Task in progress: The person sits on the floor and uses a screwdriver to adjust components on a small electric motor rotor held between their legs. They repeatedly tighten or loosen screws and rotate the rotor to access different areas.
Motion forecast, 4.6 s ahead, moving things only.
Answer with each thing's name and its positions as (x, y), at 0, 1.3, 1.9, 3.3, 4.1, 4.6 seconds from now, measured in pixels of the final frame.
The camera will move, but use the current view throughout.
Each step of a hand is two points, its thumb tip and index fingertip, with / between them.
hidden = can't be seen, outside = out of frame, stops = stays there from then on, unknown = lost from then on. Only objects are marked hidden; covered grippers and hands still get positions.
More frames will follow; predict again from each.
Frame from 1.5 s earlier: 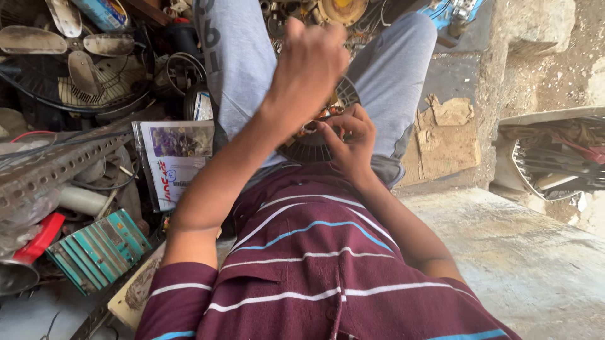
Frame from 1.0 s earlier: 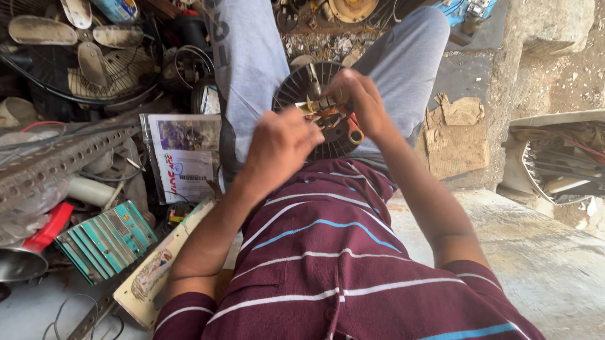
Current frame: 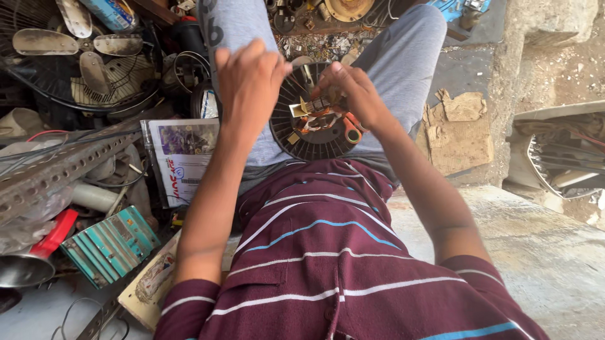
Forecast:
left hand: (292, 67)/(278, 73) (299, 61)/(288, 62) (309, 129)/(306, 127) (320, 157)/(314, 155) (341, 72)/(330, 65) (346, 99)/(335, 93)
right hand: (340, 63)/(322, 93) (334, 75)/(321, 91) (329, 127)/(326, 108) (327, 144)/(319, 134) (329, 96)/(329, 80) (333, 132)/(339, 133)

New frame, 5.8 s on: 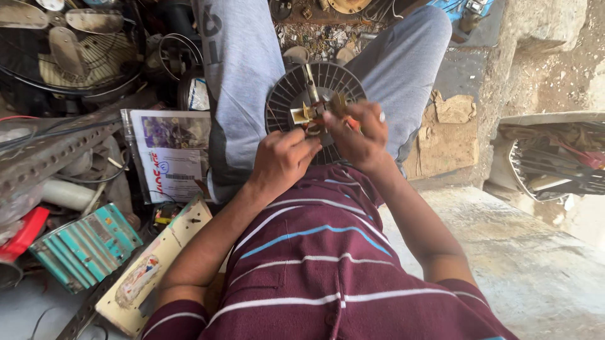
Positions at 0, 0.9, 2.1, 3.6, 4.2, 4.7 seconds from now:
motor rotor with copper windings and shaft: (319, 112) (320, 123) (337, 115) (321, 120) (334, 114) (323, 115)
left hand: (321, 150)/(317, 146) (311, 148)/(301, 155) (328, 101)/(319, 105) (300, 69)/(289, 69) (321, 142)/(321, 146) (300, 65)/(286, 73)
right hand: (331, 125)/(327, 115) (318, 121)/(329, 115) (327, 127)/(333, 126) (348, 82)/(326, 103) (322, 158)/(327, 150) (348, 85)/(332, 98)

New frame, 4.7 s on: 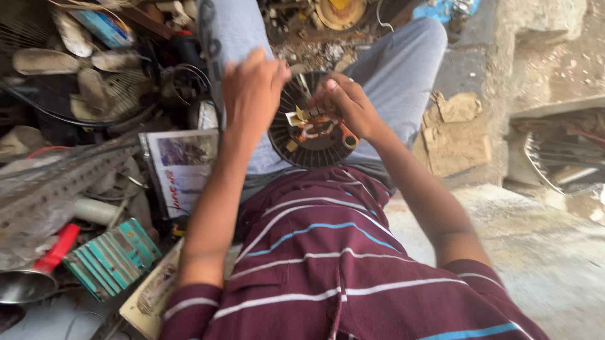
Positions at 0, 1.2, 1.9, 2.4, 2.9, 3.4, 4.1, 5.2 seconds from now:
motor rotor with copper windings and shaft: (315, 117) (315, 116) (314, 118) (322, 121) (314, 118) (333, 120) (313, 118) (314, 117)
left hand: (288, 74)/(276, 82) (344, 94)/(332, 84) (313, 157)/(307, 151) (332, 69)/(321, 73) (302, 131)/(295, 133) (322, 127)/(320, 126) (316, 164)/(313, 161) (319, 166)/(318, 154)
right hand: (334, 86)/(322, 101) (322, 119)/(350, 101) (336, 83)/(316, 105) (323, 134)/(328, 129) (329, 79)/(317, 105) (323, 140)/(331, 134) (330, 114)/(326, 106) (341, 101)/(333, 93)

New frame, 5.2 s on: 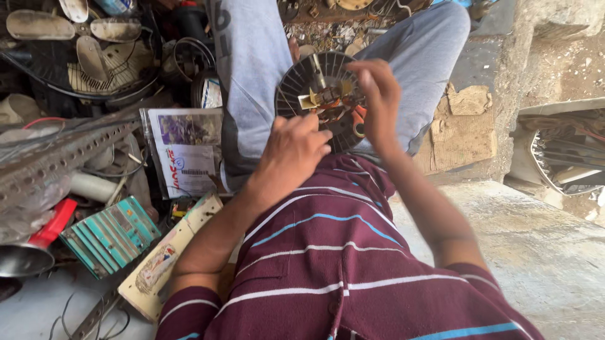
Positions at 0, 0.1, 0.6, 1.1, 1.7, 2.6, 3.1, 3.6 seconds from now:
motor rotor with copper windings and shaft: (327, 99) (325, 98) (329, 100) (328, 101) (330, 101) (347, 98) (328, 101) (328, 97)
left hand: (330, 151)/(330, 138) (326, 152)/(321, 145) (340, 44)/(329, 39) (328, 157)/(329, 141) (341, 43)/(330, 42) (332, 107)/(334, 100) (308, 67)/(299, 63) (324, 136)/(326, 131)
right hand: (358, 83)/(349, 74) (338, 117)/(339, 115) (345, 103)/(352, 99) (362, 89)/(360, 76) (352, 96)/(355, 91) (339, 121)/(342, 113) (358, 58)/(327, 85) (331, 113)/(329, 104)

